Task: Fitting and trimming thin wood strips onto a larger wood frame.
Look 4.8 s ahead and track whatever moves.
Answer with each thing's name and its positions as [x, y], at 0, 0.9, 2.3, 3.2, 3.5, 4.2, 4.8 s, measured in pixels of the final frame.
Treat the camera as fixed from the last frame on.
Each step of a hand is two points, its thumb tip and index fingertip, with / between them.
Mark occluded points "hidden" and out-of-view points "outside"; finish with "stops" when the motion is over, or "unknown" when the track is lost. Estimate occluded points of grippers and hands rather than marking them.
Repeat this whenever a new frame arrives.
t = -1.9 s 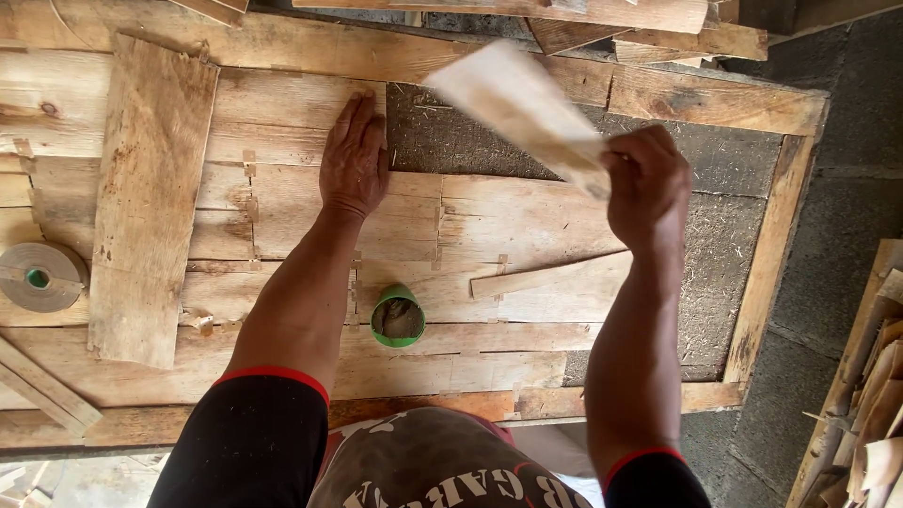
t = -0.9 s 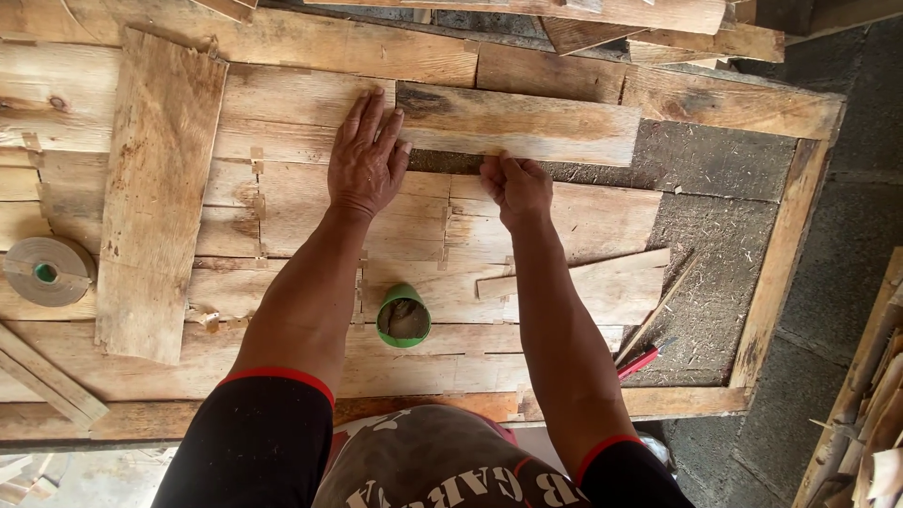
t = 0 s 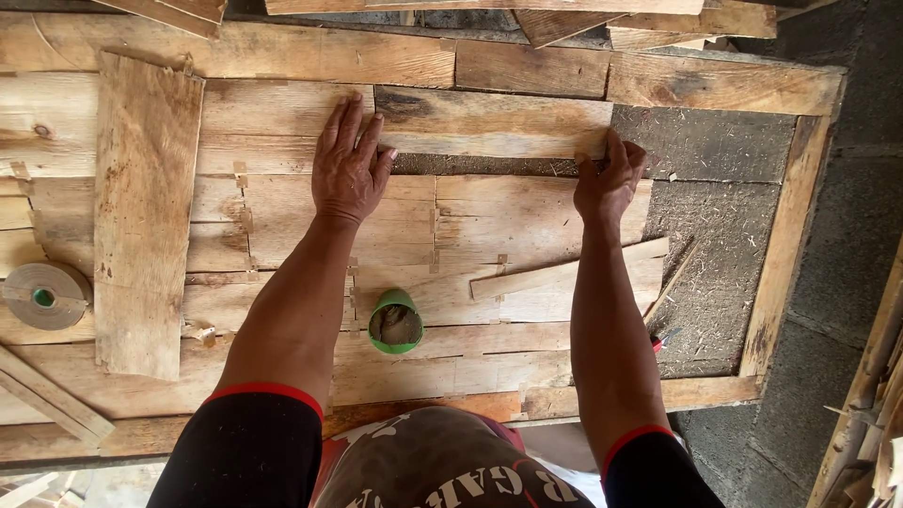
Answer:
left hand: [393, 150]/[378, 113] [396, 148]/[380, 111] [392, 150]/[378, 113] [391, 147]/[380, 111] [391, 146]/[378, 111] [388, 141]/[362, 92] [365, 109]/[346, 65]
right hand: [577, 159]/[609, 133] [575, 155]/[611, 127] [575, 156]/[611, 126] [574, 156]/[612, 126] [571, 156]/[609, 126] [600, 213]/[643, 187] [564, 365]/[590, 352]

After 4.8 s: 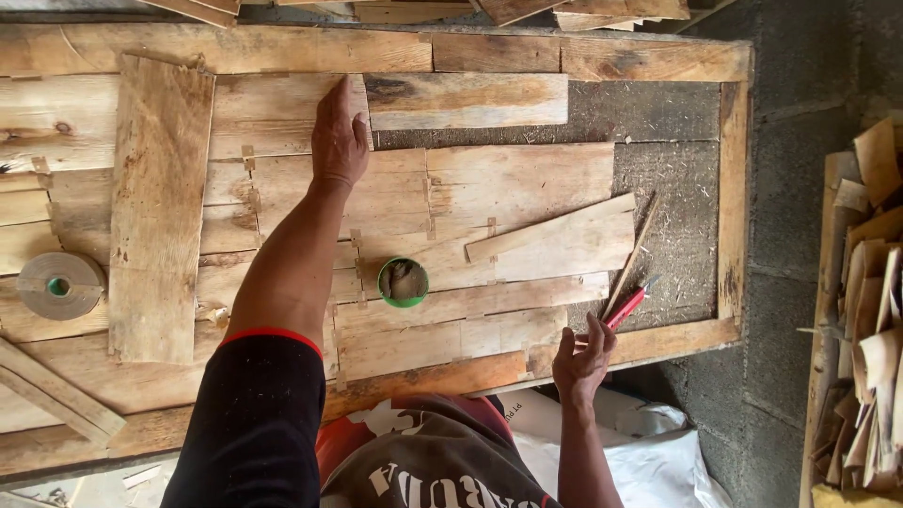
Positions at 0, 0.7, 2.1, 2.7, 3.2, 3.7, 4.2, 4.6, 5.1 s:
red utility knife: [626, 306] [624, 313] [645, 278] [588, 135] [570, 122] [569, 124] [569, 116] [573, 108] [574, 110]
left hand: [360, 113]/[343, 75] [332, 234]/[278, 199] [543, 126]/[542, 85] [543, 124]/[546, 87] [556, 129]/[548, 87] stops
right hand: [566, 332]/[588, 315] [595, 326]/[634, 315] [629, 296]/[629, 287] [587, 160]/[591, 130] [569, 144]/[572, 103] [567, 146]/[571, 104] [571, 140]/[568, 103] [579, 123]/[570, 98] [578, 125]/[568, 104]

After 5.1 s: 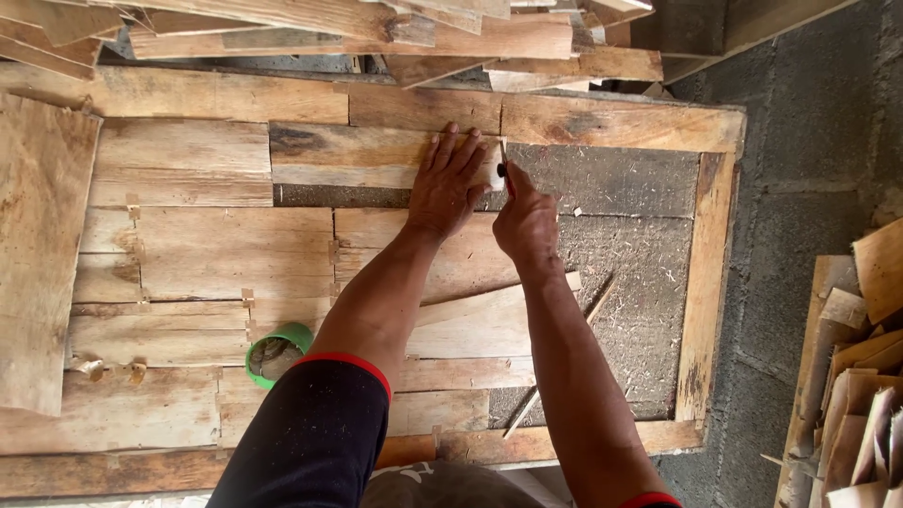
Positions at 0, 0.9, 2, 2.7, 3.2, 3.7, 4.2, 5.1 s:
red utility knife: [506, 176] [505, 181] [504, 180] [508, 189] [504, 183] [506, 171] [507, 182] [586, 200]
right hand: [514, 190]/[508, 164] [510, 196]/[513, 164] [509, 197]/[510, 164] [512, 204]/[518, 166] [508, 199]/[512, 168] [510, 182]/[505, 157] [513, 203]/[513, 163] [508, 135]/[505, 137]

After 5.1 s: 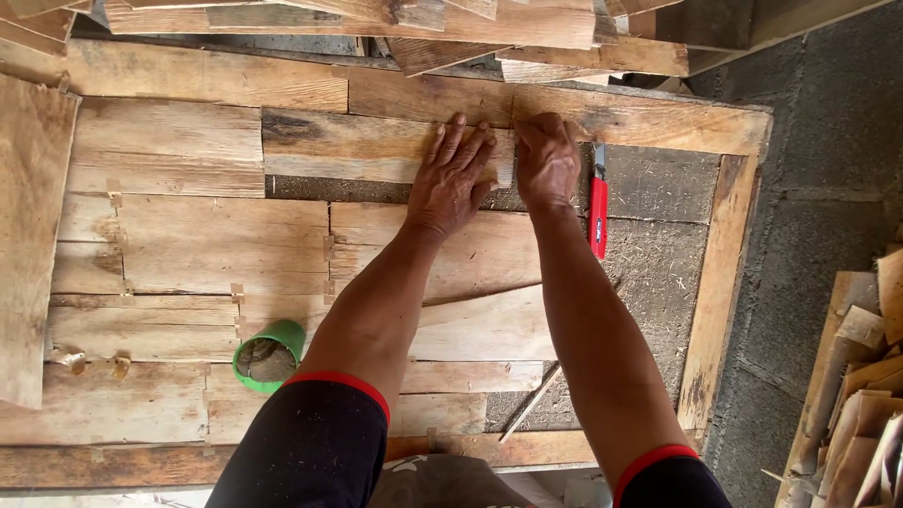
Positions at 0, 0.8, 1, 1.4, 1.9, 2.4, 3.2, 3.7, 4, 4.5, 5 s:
red utility knife: [598, 206] [598, 206] [598, 206] [601, 190] [561, 155] [570, 149] [613, 164] [620, 190] stops
right hand: [521, 127]/[517, 129] [528, 124]/[520, 130] [554, 131]/[546, 146] [596, 204]/[617, 194] [580, 161]/[565, 148] [581, 149]/[561, 138] [585, 163]/[590, 153] [543, 145]/[546, 140] [519, 130]/[521, 139] [553, 123]/[544, 128] [502, 177]/[518, 126]

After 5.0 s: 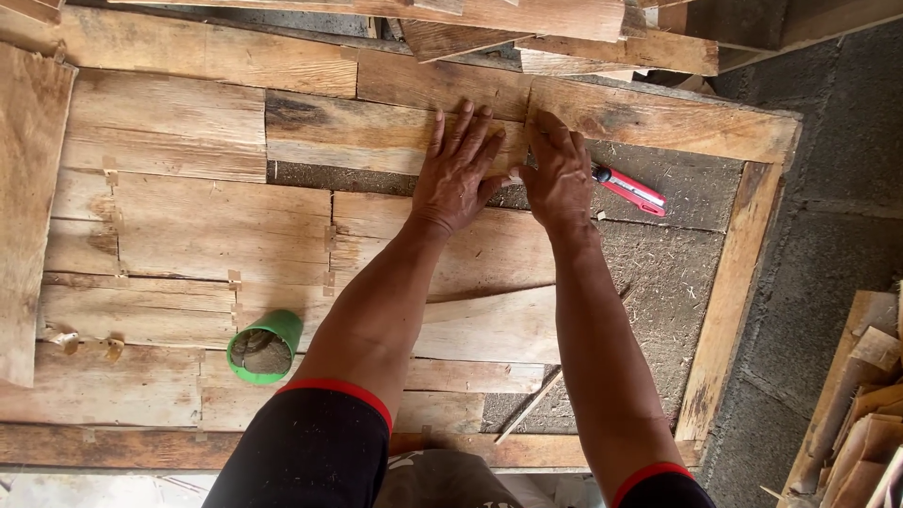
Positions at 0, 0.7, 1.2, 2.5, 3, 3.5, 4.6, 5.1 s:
wood veneer strip with dark stain: [395, 138] [397, 143] [406, 145] [412, 141] [409, 140] [407, 138] [410, 125] [410, 125]
left hand: [512, 179]/[502, 127] [495, 184]/[494, 122] [311, 176]/[287, 118] [307, 161]/[293, 106] [301, 164]/[289, 107] [283, 149]/[295, 107] [266, 132]/[293, 102] [262, 139]/[286, 109]
right hand: [511, 173]/[531, 120] [498, 191]/[524, 127] [496, 193]/[527, 128] [498, 188]/[528, 123] [503, 188]/[522, 119] [524, 188]/[520, 122] [543, 221]/[557, 175] [519, 375]/[526, 354]

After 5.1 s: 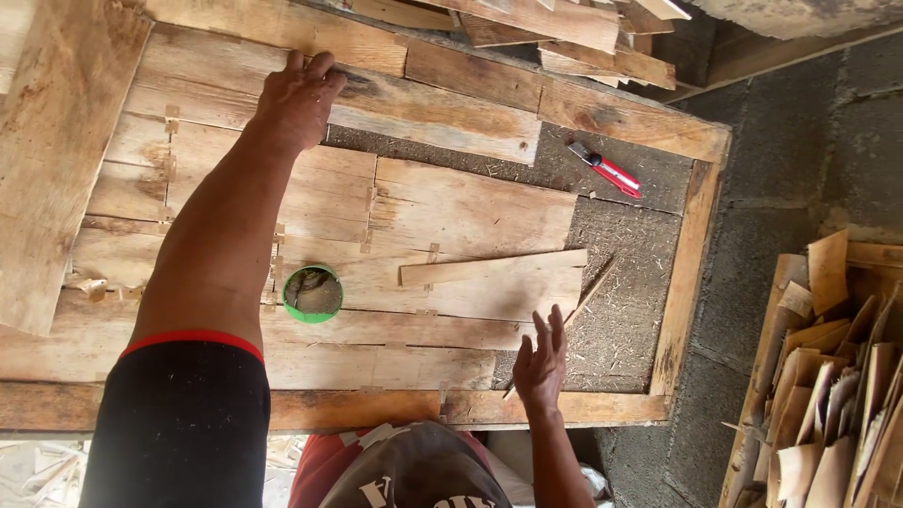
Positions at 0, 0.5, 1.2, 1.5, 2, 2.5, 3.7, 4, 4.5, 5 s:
small piece of brown paper tape: [144, 291] [144, 291] [144, 291] [144, 291] [144, 291] [144, 291] [144, 308] [127, 313] [197, 378] [240, 355]
left hand: [312, 107]/[337, 83] [315, 107]/[325, 43] [293, 380]/[235, 367] [303, 438]/[249, 441] [315, 447]/[262, 445] [318, 453]/[287, 445] [157, 304]/[155, 313] [145, 312]/[145, 311] [173, 398]/[166, 400] [242, 351]/[247, 346]
right hand: [532, 332]/[538, 312] [528, 342]/[537, 321] [551, 168]/[550, 168] [536, 134]/[532, 131] [540, 142]/[535, 145] [618, 285]/[612, 283] [417, 377]/[422, 358] [303, 387]/[298, 370] [233, 350]/[227, 354] [246, 350]/[253, 348]

